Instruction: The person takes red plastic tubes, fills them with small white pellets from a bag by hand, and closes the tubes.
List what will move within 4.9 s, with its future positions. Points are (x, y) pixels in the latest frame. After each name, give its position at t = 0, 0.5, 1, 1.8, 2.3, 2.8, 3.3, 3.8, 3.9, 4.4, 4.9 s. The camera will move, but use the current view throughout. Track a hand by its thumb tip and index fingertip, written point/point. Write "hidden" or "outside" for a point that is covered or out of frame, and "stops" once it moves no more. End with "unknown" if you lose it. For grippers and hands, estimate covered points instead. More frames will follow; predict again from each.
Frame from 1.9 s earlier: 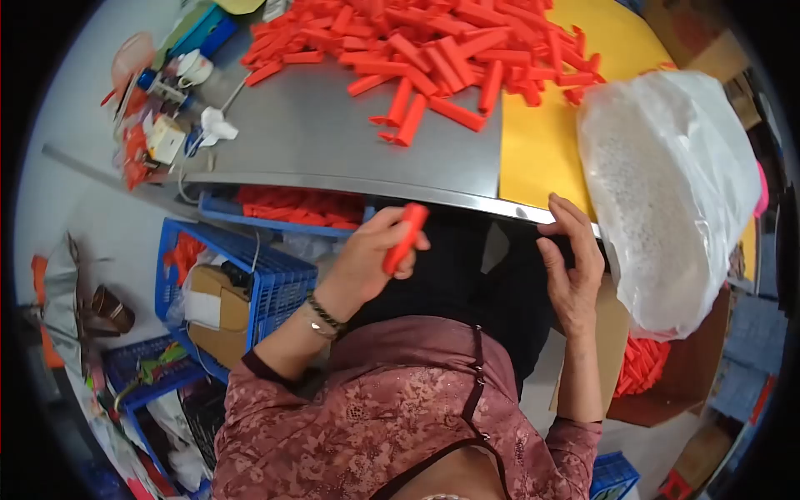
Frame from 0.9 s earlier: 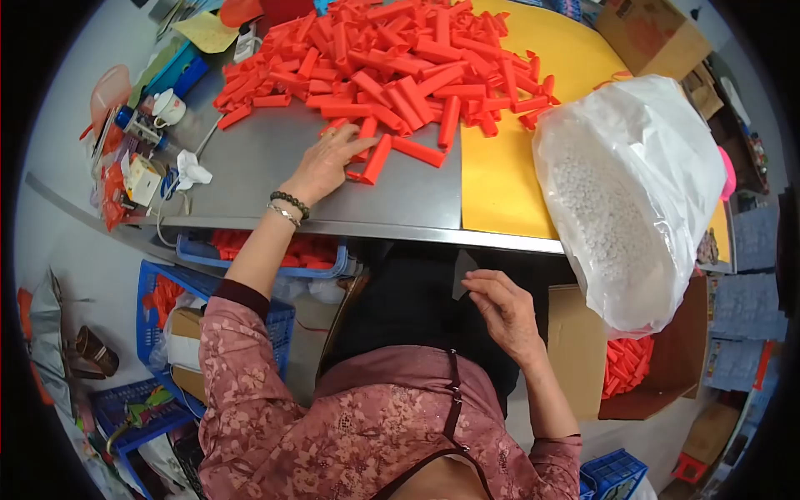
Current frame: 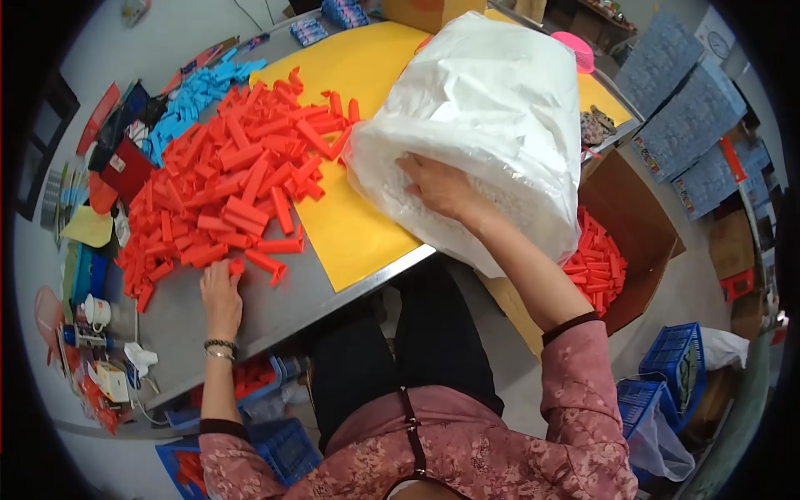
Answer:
red plastic tube: (235, 267) (333, 229) (427, 188) (430, 183) (429, 185) (372, 213) (362, 226) (376, 238) (375, 240) (369, 255) (378, 246)
left hand: (234, 275)/(228, 261) (347, 238)/(343, 219) (420, 199)/(415, 193) (440, 195)/(433, 178) (439, 200)/(435, 183) (386, 224)/(385, 205) (373, 236)/(373, 220) (381, 250)/(386, 228) (381, 253)/(387, 231) (376, 268)/(386, 248) (388, 258)/(394, 238)
right hand: (414, 188)/(408, 162) (448, 198)/(444, 171) (461, 195)/(462, 168) (444, 172)/(437, 167) (444, 167)/(441, 162) (443, 174)/(443, 164) (448, 178)/(443, 169) (388, 266)/(379, 221) (385, 271)/(374, 225) (436, 213)/(436, 200) (451, 196)/(450, 195)

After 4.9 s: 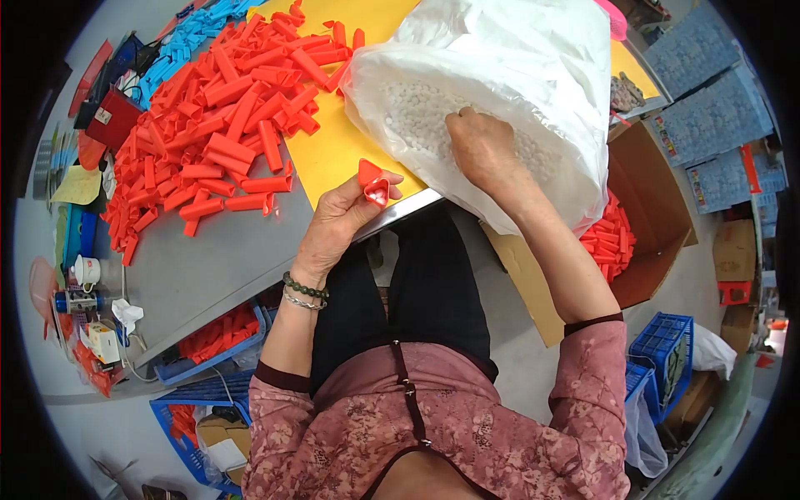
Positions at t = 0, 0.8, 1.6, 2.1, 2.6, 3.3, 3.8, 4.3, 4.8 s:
red plastic tube: (374, 187) (385, 179) (402, 184) (396, 213) (348, 258) hidden hidden hidden hidden
left hand: (384, 202)/(394, 179) (387, 193)/(400, 176) (404, 193)/(420, 175) (391, 205)/(418, 189) (341, 234)/(358, 217) (223, 330)/(207, 328) (355, 319)/(347, 301) (378, 294)/(383, 287) (306, 239)/(308, 226)
right hand: (463, 138)/(463, 136) (469, 139)/(469, 135) (429, 175)/(432, 155) (414, 215)/(414, 193) (378, 260)/(359, 225) (379, 300)/(368, 285) (420, 361)/(419, 356) (416, 369)/(412, 360) (399, 329)/(392, 318)

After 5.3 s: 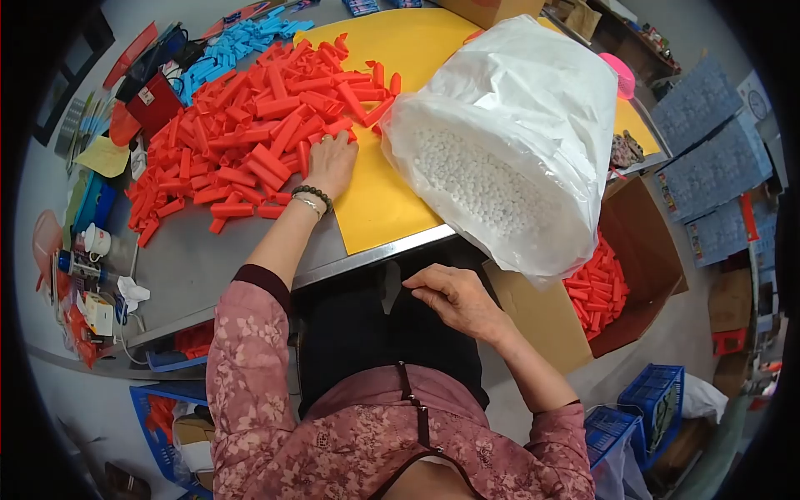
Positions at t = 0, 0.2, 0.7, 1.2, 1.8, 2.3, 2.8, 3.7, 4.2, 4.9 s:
red plastic tube: hidden (352, 155) (357, 168) (419, 177) (459, 168) (469, 160) (467, 160) (395, 187) (400, 189) (440, 187)
left hand: (344, 159)/(348, 153) (360, 183)/(353, 179) (353, 178)/(349, 171) (422, 195)/(419, 165) (452, 174)/(456, 163) (472, 173)/(468, 153) (468, 176)/(469, 156) (402, 205)/(401, 186) (405, 209)/(409, 183) (445, 204)/(447, 180)
right hand: (418, 293)/(412, 283) (427, 290)/(421, 280) (442, 278)/(437, 268) (479, 238)/(475, 229) (486, 179)/(490, 152) (503, 167)/(504, 160) (484, 157)/(481, 154) (488, 168)/(484, 163) (474, 174)/(470, 169) (457, 171)/(448, 165)

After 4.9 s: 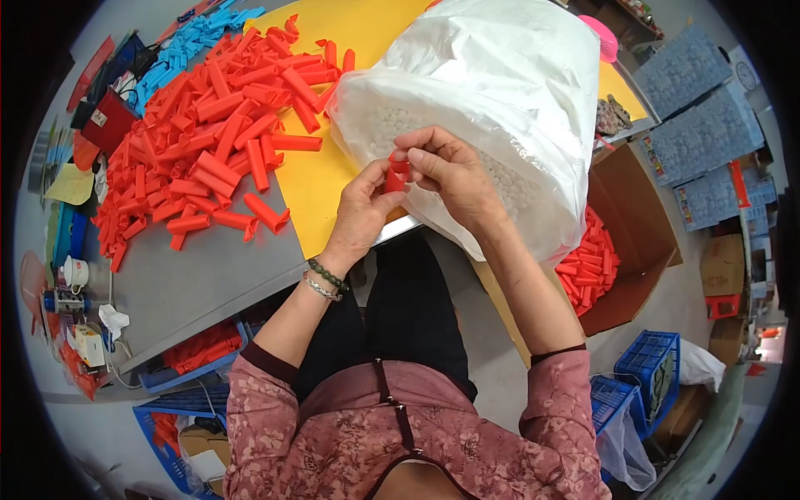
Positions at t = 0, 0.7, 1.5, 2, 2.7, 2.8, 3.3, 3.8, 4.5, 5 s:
red plastic tube: (396, 175) (388, 186) (342, 253) (215, 371) hidden hidden hidden hidden hidden hidden
red plastic tube: (264, 211) (264, 211) (264, 211) (264, 211) (267, 220) (272, 216) (272, 197) (341, 197) (410, 201) (385, 196)
left hand: (404, 194)/(404, 166) (395, 208)/(397, 180) (343, 251)/(353, 229) (200, 365)/(204, 361) (254, 244)/(250, 208) (261, 239)/(259, 206) (264, 217)/(260, 197) (340, 218)/(326, 197) (423, 219)/(426, 193) (396, 183)/(402, 159)
right hand: (411, 157)/(400, 151) (419, 167)/(431, 148) (376, 253)/(351, 220) (372, 252)/(357, 232) (445, 192)/(438, 174) (452, 192)/(447, 178) (474, 194)/(474, 167) (347, 218)/(349, 177) (434, 218)/(448, 209) (462, 214)/(466, 183)

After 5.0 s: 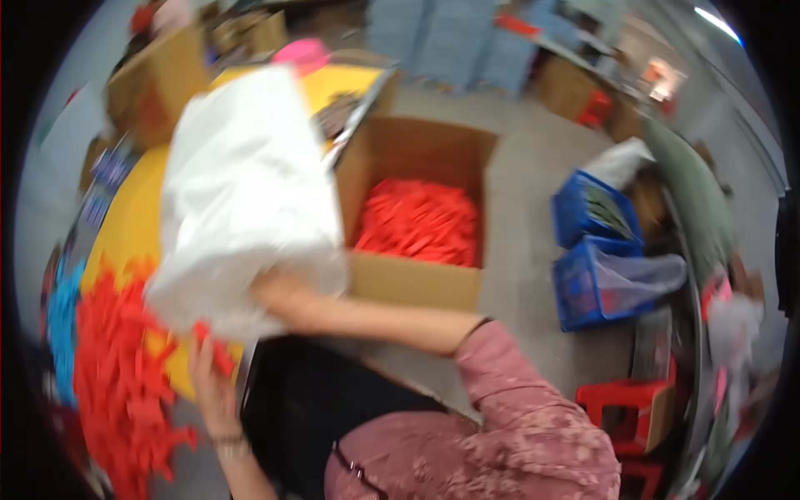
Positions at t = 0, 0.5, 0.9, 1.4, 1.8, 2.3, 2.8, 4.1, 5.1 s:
red plastic tube: (215, 349) (217, 309) (224, 288) (205, 288) (210, 288) (213, 288) (202, 304) (198, 311) (193, 352)
left hand: (207, 339)/(203, 319) (221, 319)/(218, 308) (231, 292)/(226, 285) (218, 292)/(209, 282) (226, 295)/(216, 284) (222, 296)/(215, 284) (222, 309)/(210, 295) (218, 315)/(207, 299) (219, 357)/(208, 335)
right hand: (271, 311)/(253, 291) (269, 302)/(253, 269) (240, 280)/(236, 263) (229, 265)/(225, 245) (220, 264)/(215, 256) (211, 257)/(208, 253) (210, 254)/(212, 246) (210, 293)/(212, 293) (194, 329)/(193, 330)

